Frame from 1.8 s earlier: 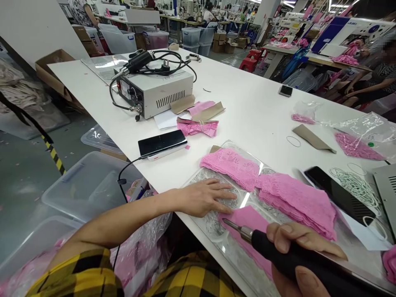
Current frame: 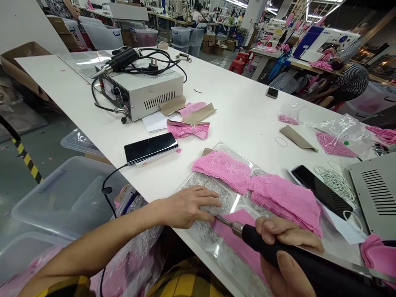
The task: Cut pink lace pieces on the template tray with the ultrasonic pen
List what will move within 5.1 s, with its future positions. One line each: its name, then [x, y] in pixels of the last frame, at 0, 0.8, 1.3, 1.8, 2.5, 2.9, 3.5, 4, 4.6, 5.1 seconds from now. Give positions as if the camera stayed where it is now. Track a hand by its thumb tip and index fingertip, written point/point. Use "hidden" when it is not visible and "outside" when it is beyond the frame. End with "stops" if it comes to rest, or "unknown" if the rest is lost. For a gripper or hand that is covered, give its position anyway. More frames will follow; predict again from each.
black ultrasonic cutting pen: [300, 262] [395, 279] [383, 274] [376, 273] [357, 267] [351, 268] outside outside outside outside
left hand: [199, 212]/[212, 223] [225, 231]/[234, 228] [226, 236]/[234, 230] [220, 237]/[229, 230] [212, 235]/[224, 230] [212, 236]/[223, 231] [219, 232]/[235, 231] [235, 230]/[247, 226] [234, 229]/[249, 227] [232, 226]/[247, 225]
right hand: [279, 245]/[284, 245] [327, 235]/[334, 233] [322, 233]/[329, 232] [323, 238]/[328, 235] [317, 243]/[321, 239] [308, 243]/[310, 238] [374, 255]/[382, 255] [356, 253]/[363, 252] [373, 262]/[377, 259] [389, 274]/[388, 269]

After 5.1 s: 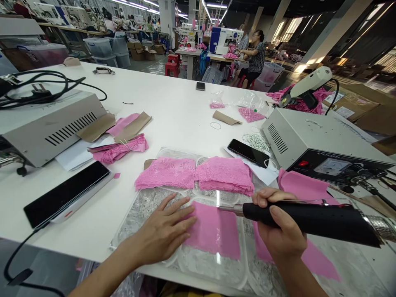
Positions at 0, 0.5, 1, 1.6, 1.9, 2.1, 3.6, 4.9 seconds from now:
black ultrasonic cutting pen: [309, 220] [349, 230] [349, 231] [354, 236] [350, 235] [350, 235] [357, 256] [388, 241]
left hand: [186, 230]/[199, 220] [186, 227]/[198, 219] [224, 240]/[228, 233] [224, 237]/[231, 231] [222, 240]/[230, 232] [224, 244]/[231, 235] [234, 279]/[238, 258] [279, 284]/[271, 255]
right hand: [273, 207]/[272, 203] [303, 213]/[302, 208] [308, 212]/[309, 207] [307, 216]/[307, 212] [302, 215]/[303, 213] [304, 216]/[306, 213] [329, 253]/[316, 239] [334, 220]/[335, 215]

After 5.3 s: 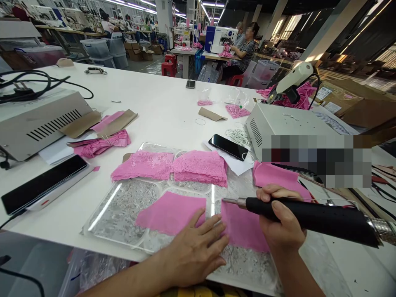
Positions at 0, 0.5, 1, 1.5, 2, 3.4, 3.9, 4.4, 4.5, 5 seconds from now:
black ultrasonic cutting pen: [311, 217] [327, 222] [321, 221] [329, 227] [324, 225] outside outside outside stops
left hand: [229, 263]/[231, 238] [225, 261]/[229, 242] [222, 262]/[228, 244] [223, 262]/[228, 245] [221, 262]/[227, 245] [261, 242]/[269, 230] [245, 234]/[250, 224] [251, 239]/[255, 230] [252, 243]/[258, 233] [251, 247]/[258, 231]
right hand: [274, 203]/[276, 199] [285, 208]/[284, 203] [280, 208]/[280, 206] [289, 219]/[284, 214] [287, 219]/[284, 214] [361, 231]/[364, 226] unknown

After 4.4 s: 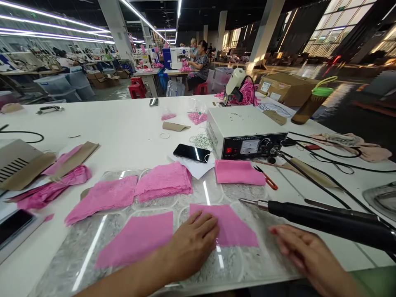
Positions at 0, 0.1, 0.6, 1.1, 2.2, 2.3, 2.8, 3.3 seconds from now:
left hand: [216, 241]/[220, 230] [219, 245]/[224, 232] [220, 249]/[225, 229] [220, 253]/[220, 219] [220, 253]/[220, 217] [218, 253]/[222, 218] [223, 247]/[224, 214] [217, 237]/[227, 214]
right hand: [274, 223]/[268, 231] [251, 230]/[245, 229] [231, 209]/[233, 214] [232, 208]/[235, 215] [233, 209]/[237, 215] [233, 209]/[237, 215] [233, 208]/[236, 215] [234, 207]/[235, 212]

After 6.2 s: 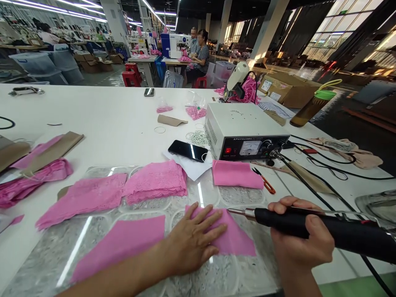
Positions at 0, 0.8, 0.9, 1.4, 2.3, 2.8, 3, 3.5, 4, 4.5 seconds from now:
black ultrasonic cutting pen: [322, 229] [317, 226] [317, 225] [327, 235] [288, 225] [266, 222] [261, 220] [360, 253] [346, 244] [348, 242]
left hand: [218, 250]/[227, 226] [218, 250]/[227, 225] [218, 250]/[227, 225] [208, 254]/[214, 221] [190, 257]/[195, 225] [190, 260]/[194, 228] [189, 260]/[194, 228] [204, 272]/[215, 244] [218, 285]/[231, 250] [214, 281]/[229, 251]
right hand: [306, 214]/[297, 209] [303, 215]/[295, 209] [300, 214]/[294, 210] [303, 218]/[297, 212] [273, 210]/[271, 207] [257, 206]/[255, 202] [252, 205]/[252, 204] [339, 235]/[326, 227] [324, 232]/[312, 224] [320, 228]/[312, 222]

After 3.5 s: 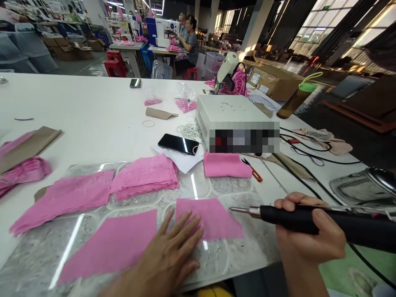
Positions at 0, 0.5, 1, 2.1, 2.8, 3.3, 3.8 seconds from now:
black ultrasonic cutting pen: [327, 225] [313, 220] [313, 218] [354, 248] [342, 243] hidden hidden
pink lace piece: [208, 219] [208, 219] [208, 219] [208, 219] [208, 219] [198, 215] [130, 243]
left hand: [195, 259]/[205, 232] [208, 269]/[219, 236] [205, 266]/[218, 237] [206, 266]/[221, 240] [224, 262]/[222, 250] [234, 228]/[230, 227] [92, 250]/[93, 259]
right hand: [311, 212]/[302, 206] [299, 211]/[290, 205] [296, 208]/[290, 203] [341, 235]/[330, 230] [353, 242]/[347, 234] unknown

